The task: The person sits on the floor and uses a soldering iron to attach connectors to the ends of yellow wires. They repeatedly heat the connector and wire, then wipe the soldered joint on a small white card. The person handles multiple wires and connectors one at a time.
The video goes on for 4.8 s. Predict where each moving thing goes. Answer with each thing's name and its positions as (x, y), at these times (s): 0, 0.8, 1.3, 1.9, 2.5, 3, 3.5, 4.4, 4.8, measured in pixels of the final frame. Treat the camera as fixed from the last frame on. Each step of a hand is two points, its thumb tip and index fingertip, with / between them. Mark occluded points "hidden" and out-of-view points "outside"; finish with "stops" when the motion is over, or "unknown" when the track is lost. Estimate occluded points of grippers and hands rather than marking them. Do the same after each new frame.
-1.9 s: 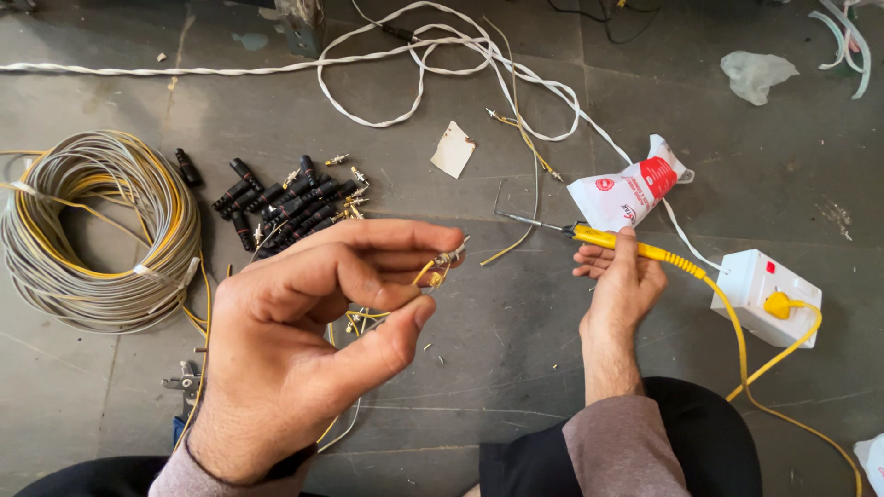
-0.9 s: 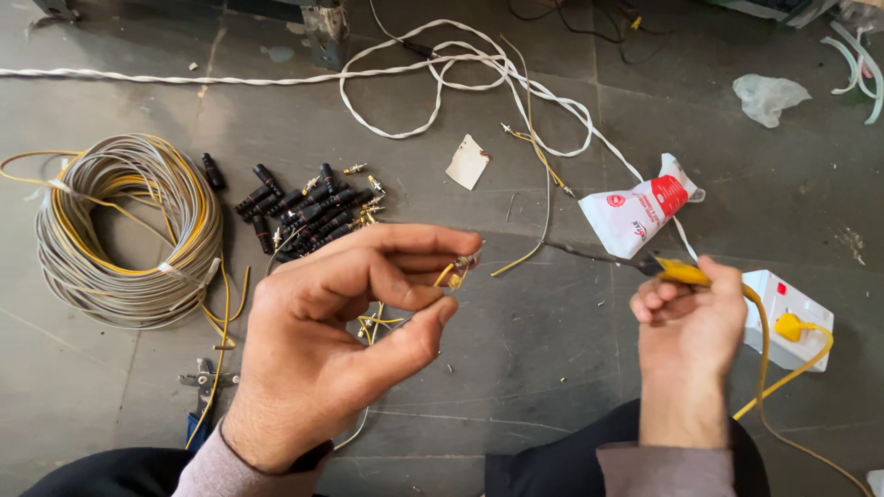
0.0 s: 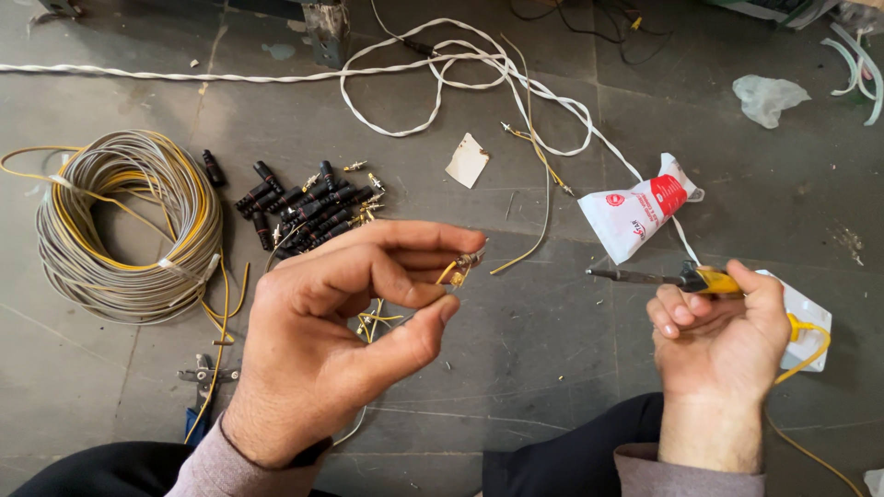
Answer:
yellow soldering iron: (702, 280) (758, 320) (733, 317) (725, 318) stops
yellow and grey wire with metal connector: (450, 272) (462, 281) (463, 288) stops
left hand: (445, 313)/(422, 316) (455, 326)/(434, 327) (465, 332)/(436, 335) stops
right hand: (744, 269)/(720, 294) (864, 345)/(780, 342) (858, 356)/(761, 343) (854, 362)/(753, 344) stops

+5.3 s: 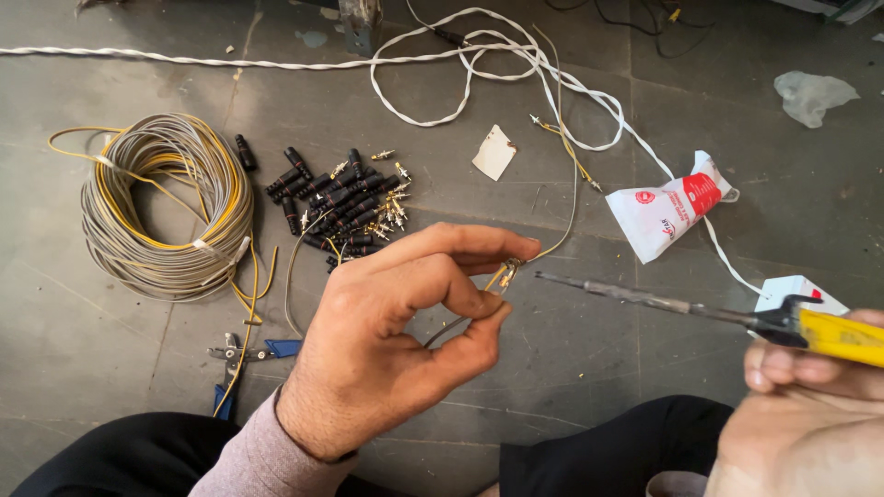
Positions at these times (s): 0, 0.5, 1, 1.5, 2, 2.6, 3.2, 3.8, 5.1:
yellow soldering iron: (804, 329) (846, 286) (864, 193) (854, 235) (844, 275) (772, 289) (680, 293) (607, 304) (621, 331)
yellow and grey wire with metal connector: (497, 275) (496, 273) (522, 283) (549, 309) (531, 286) (425, 212) (388, 220) (394, 207) (408, 209)
left hand: (500, 317)/(471, 317) (496, 317)/(469, 317) (506, 328)/(467, 330) (522, 350)/(467, 359) (505, 321)/(475, 329) (425, 204)/(423, 206) (369, 210)/(389, 244) (379, 211)/(395, 235) (385, 214)/(396, 245)
right hand: outside/(839, 352) outside/(878, 368) outside/(874, 365) outside/(848, 322) (861, 291)/(821, 280) (794, 290)/(755, 282) (695, 273)/(663, 277) (628, 285)/(613, 292) outside

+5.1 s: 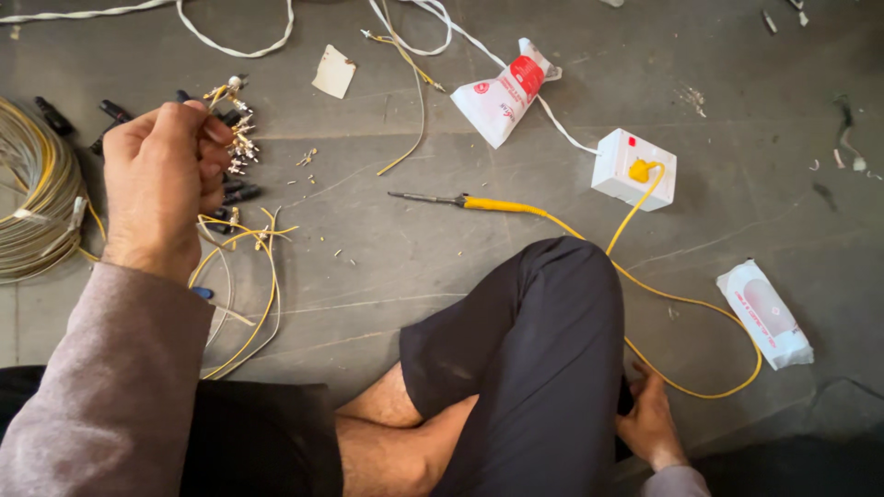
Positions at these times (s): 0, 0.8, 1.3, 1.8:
yellow and grey wire with metal connector: (217, 97) (216, 94) (209, 91) (193, 86)
left hand: (192, 106)/(215, 138) (187, 106)/(207, 136) (187, 113)/(209, 133) (177, 111)/(201, 125)
right hand: (601, 408)/(641, 361) (640, 439)/(648, 371) (615, 447)/(672, 443) (624, 443)/(651, 446)

